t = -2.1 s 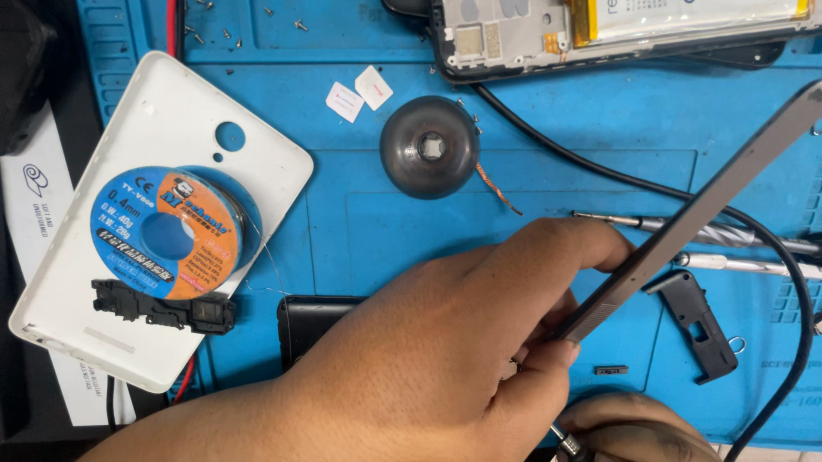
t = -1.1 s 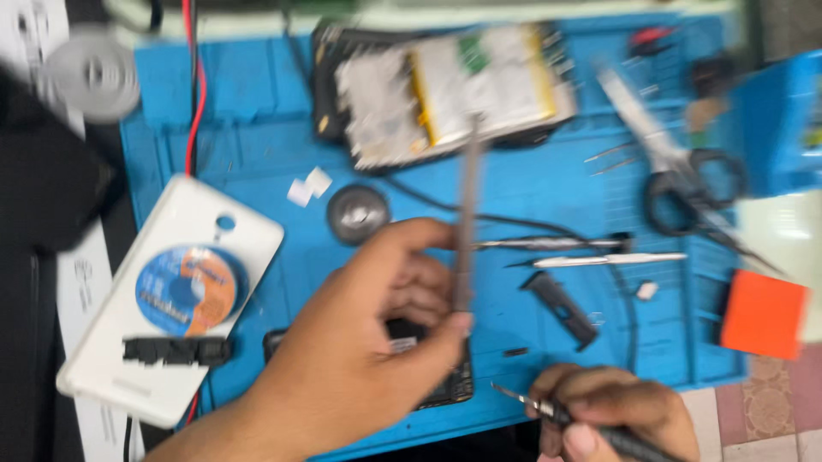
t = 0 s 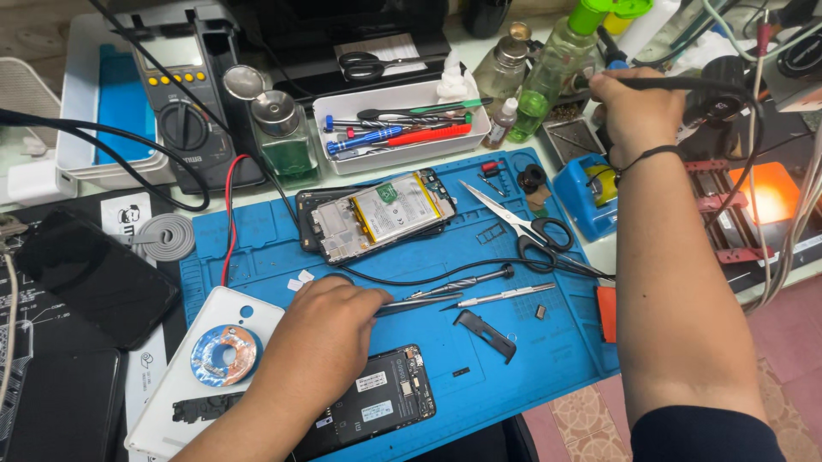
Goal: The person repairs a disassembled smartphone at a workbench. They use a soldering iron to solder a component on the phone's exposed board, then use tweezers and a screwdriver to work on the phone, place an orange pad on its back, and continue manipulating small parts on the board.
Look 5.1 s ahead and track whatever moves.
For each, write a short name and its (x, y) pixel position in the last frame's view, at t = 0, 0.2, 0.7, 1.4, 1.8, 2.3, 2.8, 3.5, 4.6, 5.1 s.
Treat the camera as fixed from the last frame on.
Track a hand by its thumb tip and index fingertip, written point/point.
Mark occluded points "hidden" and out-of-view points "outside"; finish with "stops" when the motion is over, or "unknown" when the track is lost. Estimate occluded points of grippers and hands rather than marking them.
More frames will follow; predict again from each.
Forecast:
silver metal tweezers: (411, 303) (405, 293) (381, 324) stops
black corded soldering iron: (629, 82) (621, 64) hidden hidden hidden hidden hidden hidden hidden hidden
left hand: (369, 318)/(384, 302) (370, 330)/(374, 297) outside outside/(272, 460) outside outside outside outside outside outside
right hand: (589, 58)/(600, 61) (575, 46)/(588, 46) unknown

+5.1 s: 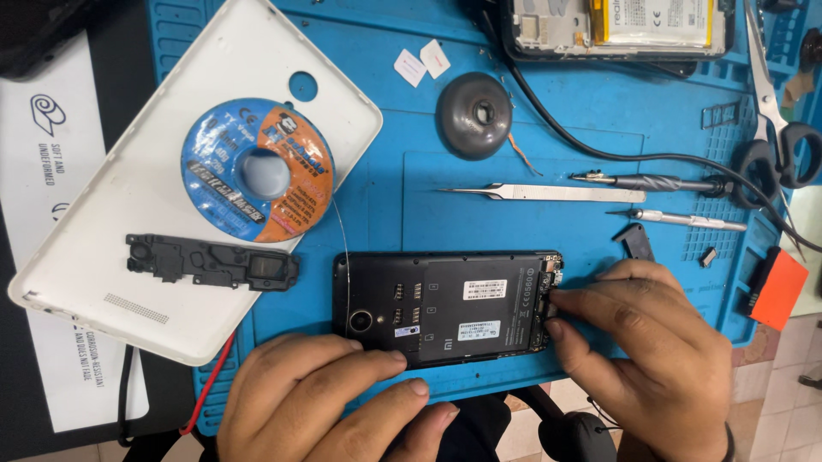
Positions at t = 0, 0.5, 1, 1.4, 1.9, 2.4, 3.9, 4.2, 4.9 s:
silver metal tweezers: (546, 193) (546, 193) (546, 193) (546, 193) (546, 193) (546, 193) (721, 260) (657, 318) (621, 305)
left hand: (441, 418)/(409, 397) (533, 375)/(544, 327) (559, 323)/(575, 238) (561, 313)/(574, 232) (567, 345)/(567, 312) (584, 387)/(569, 331) (569, 394)/(556, 342) (580, 378)/(570, 330) (577, 358)/(579, 325)
right hand: (549, 317)/(569, 292) (553, 317)/(583, 299) (565, 319)/(600, 311) (567, 320)/(596, 306) (564, 323)/(597, 299) (687, 308)/(725, 291) (761, 260)/(722, 211) (649, 329)/(655, 294) (624, 314)/(625, 286)

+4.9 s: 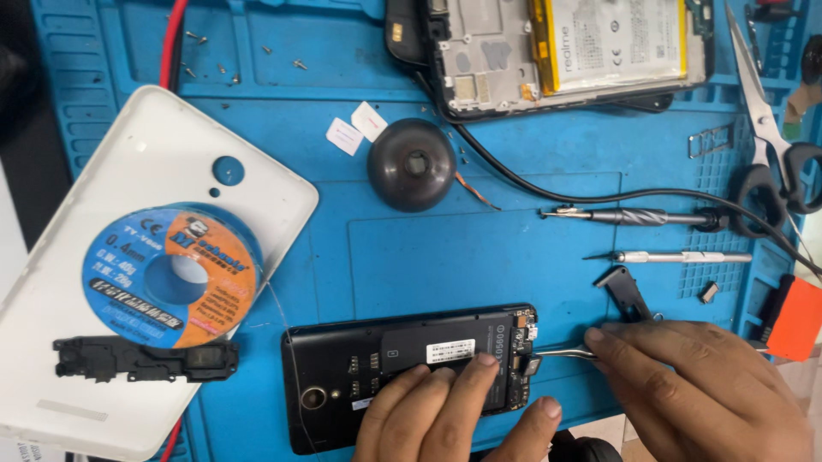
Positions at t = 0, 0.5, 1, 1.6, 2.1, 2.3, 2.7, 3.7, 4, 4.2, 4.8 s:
silver metal tweezers: (604, 353) (597, 350) (598, 351) (599, 349) (601, 354) (602, 354) (603, 357) (616, 352) (646, 439) (614, 445) (595, 439)
left hand: (544, 427)/(545, 391) (544, 417)/(544, 369) (548, 421)/(546, 370) (544, 405)/(546, 367) (536, 400)/(550, 370) (536, 400)/(549, 371) (535, 400)/(550, 371) (543, 398)/(552, 374) (533, 399)/(520, 395) (523, 385)/(519, 372) (523, 383)/(523, 361)
right hand: (605, 366)/(603, 336) (602, 359)/(596, 332) (607, 361)/(597, 333) (599, 358)/(599, 333) (606, 360)/(600, 332) (605, 358)/(600, 330) (608, 362)/(603, 334) (617, 362)/(623, 333) (593, 407)/(607, 363) (569, 397)/(579, 360) (552, 390)/(563, 360)

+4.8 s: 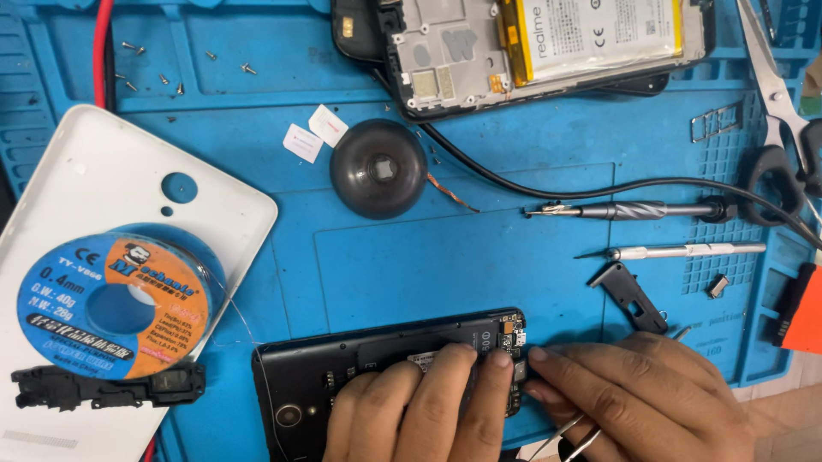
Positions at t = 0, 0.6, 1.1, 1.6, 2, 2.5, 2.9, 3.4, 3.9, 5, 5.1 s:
silver metal tweezers: (581, 432) (566, 428) (577, 425) (589, 427) (596, 428) (599, 426) (603, 428) (596, 430) (593, 430) outside outside
left hand: (499, 378)/(497, 355) (487, 378)/(486, 358) (492, 383)/(492, 359) (503, 378)/(493, 365) (504, 363)/(478, 357) (503, 367)/(477, 353) (506, 365)/(485, 357) (508, 364)/(483, 351) (508, 369)/(483, 356) outside/(499, 390) outside/(498, 399)
right hand: (534, 383)/(544, 353) (527, 383)/(541, 348) (537, 387)/(548, 348) (547, 397)/(553, 352) (549, 395)/(552, 350) (544, 395)/(552, 356) (542, 391)/(551, 356) (545, 396)/(553, 360) (547, 398)/(553, 357) (789, 339)/(809, 299) (815, 319)/outside

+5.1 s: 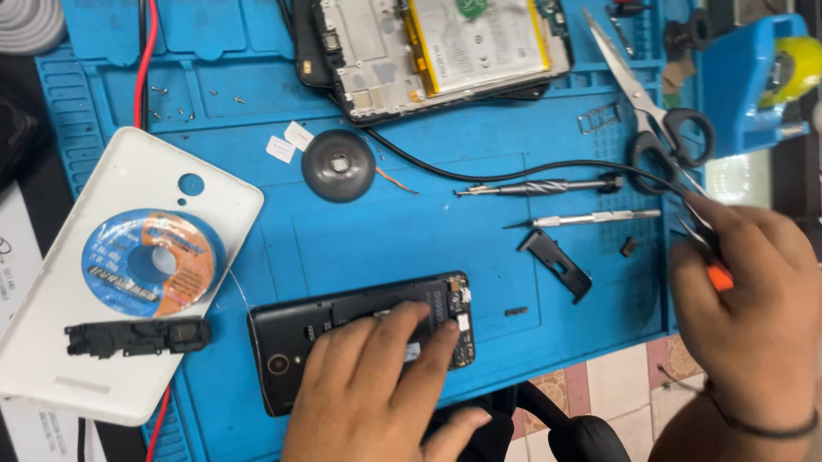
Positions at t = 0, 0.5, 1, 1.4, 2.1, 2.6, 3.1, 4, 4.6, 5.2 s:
silver metal tweezers: (704, 234) (672, 211) (693, 210) stops
black plastic phone bottom cover: (556, 264) (556, 264) (568, 262) (567, 261) (563, 271) (493, 326) (479, 321) (471, 322) stops
left hand: (474, 424)/(443, 336) (461, 451)/(426, 374) outside/(424, 418) (469, 452)/(447, 388) (451, 421)/(444, 336) (448, 422)/(432, 327) (430, 429)/(428, 323) (428, 425)/(427, 315) (412, 428)/(420, 322) (458, 421)/(446, 312)
right hand: (687, 251)/(691, 214) (680, 234)/(704, 205) (576, 288)/(596, 252) (572, 285)/(589, 254) (563, 299)/(579, 268) (506, 341)/(491, 283) (491, 347)/(480, 288) (480, 405)/(463, 286) (483, 405)/(465, 285) (479, 394)/(464, 289)

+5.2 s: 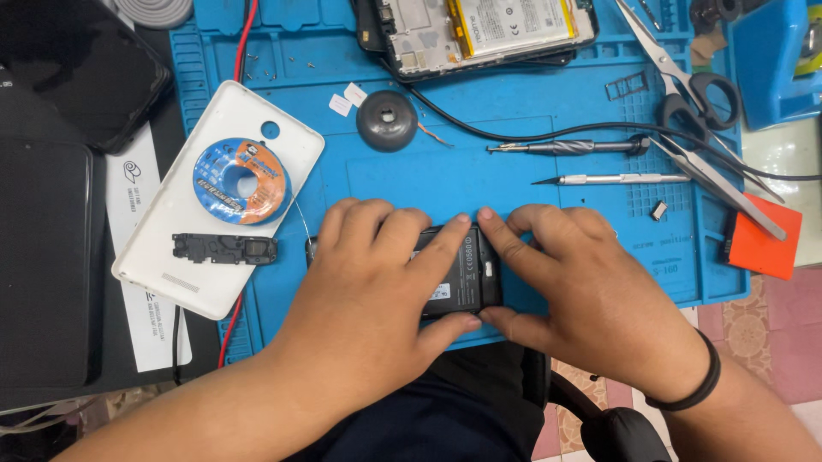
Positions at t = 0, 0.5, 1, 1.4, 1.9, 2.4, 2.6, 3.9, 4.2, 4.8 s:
black plastic phone bottom cover: (488, 268) (491, 264) (493, 262) (489, 257) (496, 258) (497, 252) (495, 249) (528, 248) (520, 245) (511, 246)
left hand: (469, 333)/(461, 230) (485, 319)/(476, 224) (486, 318)/(475, 220) (491, 301)/(487, 218) (494, 306)/(492, 219) (492, 300)/(490, 213) (486, 304)/(488, 212) (480, 299)/(464, 183) stops
right hand: (492, 323)/(480, 220) (593, 271)/(592, 226) (508, 307)/(495, 243) (504, 301)/(492, 237) (511, 306)/(508, 237) (508, 309)/(501, 238) (504, 310)/(506, 240) (530, 301)/(539, 212) (522, 297)/(530, 211) (513, 301)/(521, 216)

